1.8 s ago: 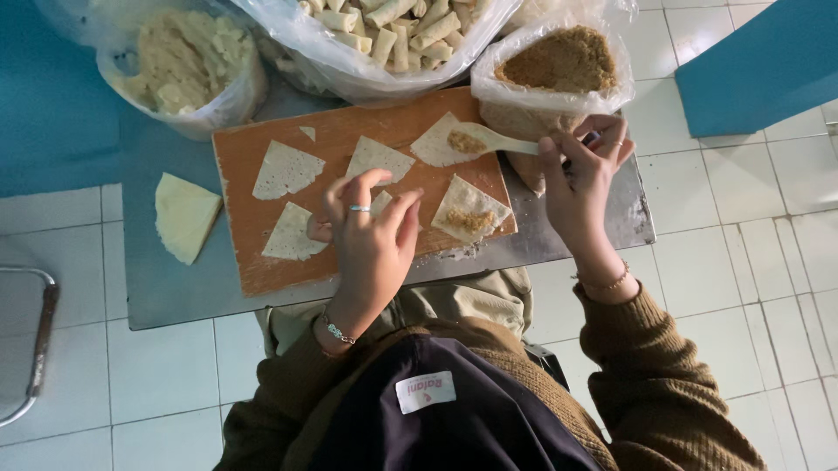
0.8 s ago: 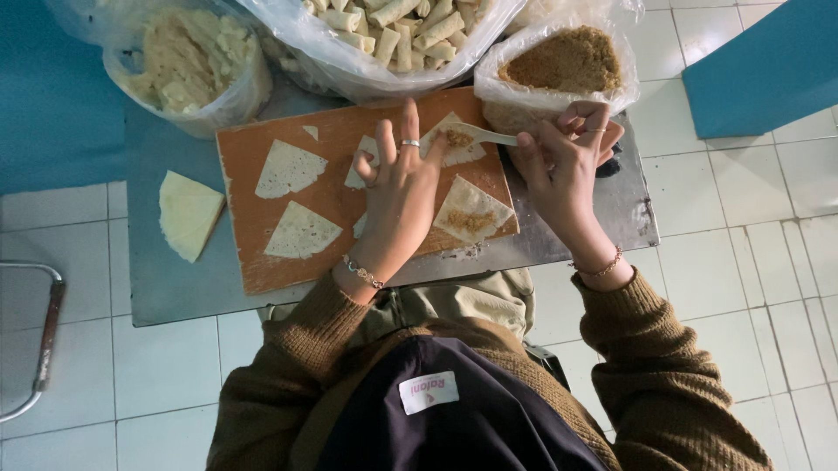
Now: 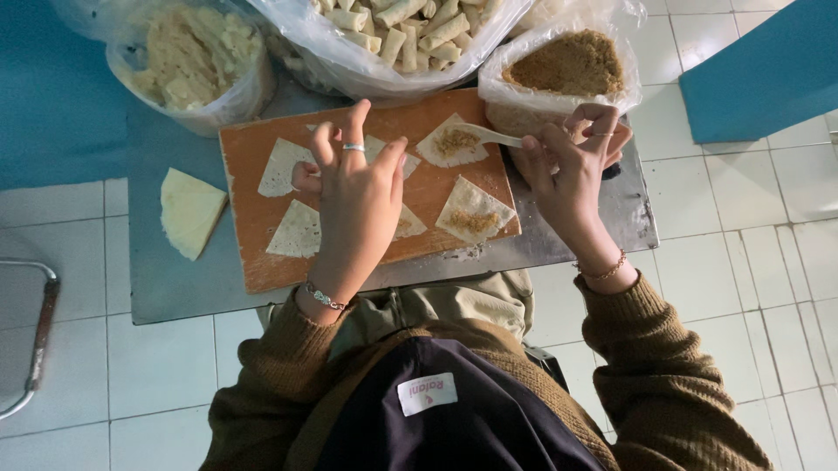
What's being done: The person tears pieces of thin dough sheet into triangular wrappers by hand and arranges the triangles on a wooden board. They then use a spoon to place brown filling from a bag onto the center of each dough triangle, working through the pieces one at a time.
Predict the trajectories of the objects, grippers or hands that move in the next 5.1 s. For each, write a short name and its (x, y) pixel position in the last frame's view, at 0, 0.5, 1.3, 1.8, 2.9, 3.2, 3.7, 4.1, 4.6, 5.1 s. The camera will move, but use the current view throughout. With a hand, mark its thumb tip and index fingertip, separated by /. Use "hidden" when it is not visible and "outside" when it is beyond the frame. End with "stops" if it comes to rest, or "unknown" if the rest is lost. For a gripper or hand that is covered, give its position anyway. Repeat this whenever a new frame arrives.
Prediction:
cream plastic spoon: (492, 136) (474, 131) (422, 148) (424, 146) (365, 208) (357, 221) (360, 226) (367, 225) (378, 199) (596, 60)
left hand: (398, 169)/(400, 153) (360, 166)/(364, 159) (359, 193)/(383, 169) (370, 194)/(387, 167) (290, 236)/(283, 236) (292, 237)/(289, 238) (289, 240)/(283, 242) (288, 239)/(287, 236) (304, 231)/(299, 233) (311, 214)/(309, 216)
right hand: (525, 143)/(536, 151) (514, 130)/(521, 132) (457, 154)/(462, 143) (452, 150)/(460, 140) (405, 209)/(408, 204) (401, 235)/(399, 222) (410, 239)/(398, 230) (425, 230)/(402, 228) (432, 218)/(428, 203) (625, 86)/(622, 90)

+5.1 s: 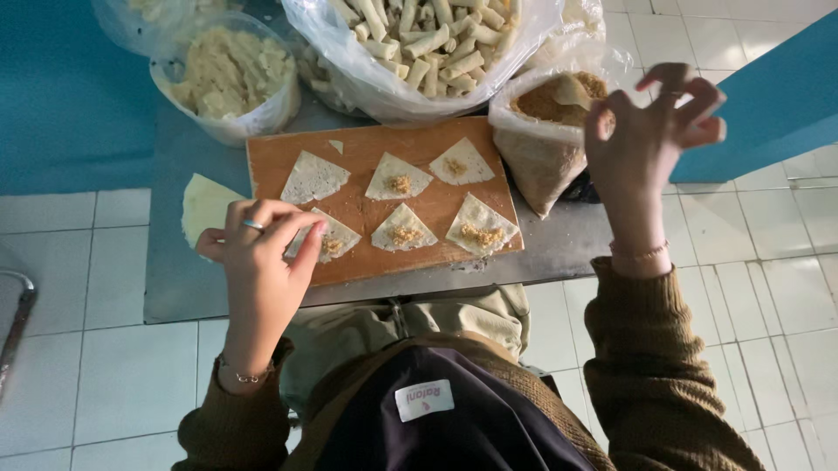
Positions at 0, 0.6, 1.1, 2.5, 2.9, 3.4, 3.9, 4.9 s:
cream plastic spoon: (587, 99) (570, 111) (561, 123) (368, 217) (362, 218) (368, 204) (369, 157) (360, 160)
left hand: (323, 225)/(321, 226) (302, 223)/(300, 224) (290, 223)/(289, 222) (319, 259)/(333, 240) (312, 263)/(322, 248) (316, 249)/(308, 248) (295, 209)/(300, 194) (307, 202)/(319, 176)
right hand: (612, 123)/(610, 126) (600, 116)/(606, 118) (606, 134)/(603, 141) (407, 211)/(411, 206) (397, 213)/(403, 208) (406, 202)/(410, 195) (407, 156)/(421, 156) (391, 160)/(400, 153)

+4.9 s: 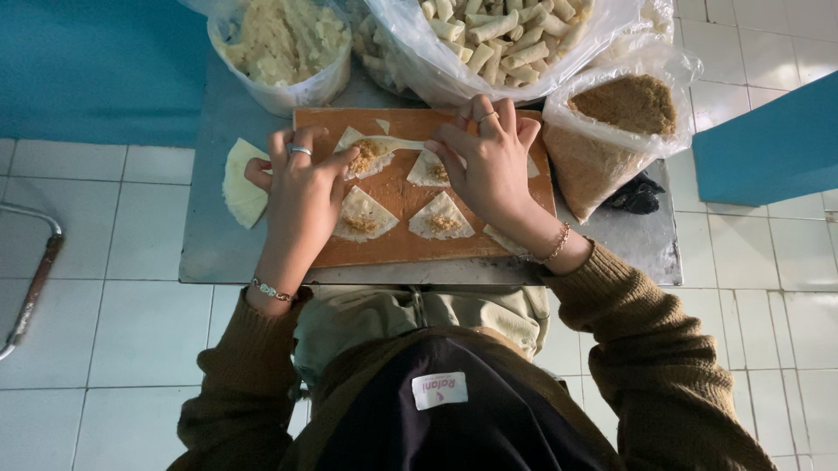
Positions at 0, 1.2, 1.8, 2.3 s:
cream plastic spoon: (399, 143) (647, 133) (626, 121) (626, 121)
left hand: (340, 179)/(354, 154) (379, 199)/(373, 197) (405, 227)/(399, 220) (412, 226)/(407, 221)
right hand: (430, 146)/(439, 140) (687, 167)/(681, 173) (472, 242)/(484, 225) (459, 237)/(463, 228)

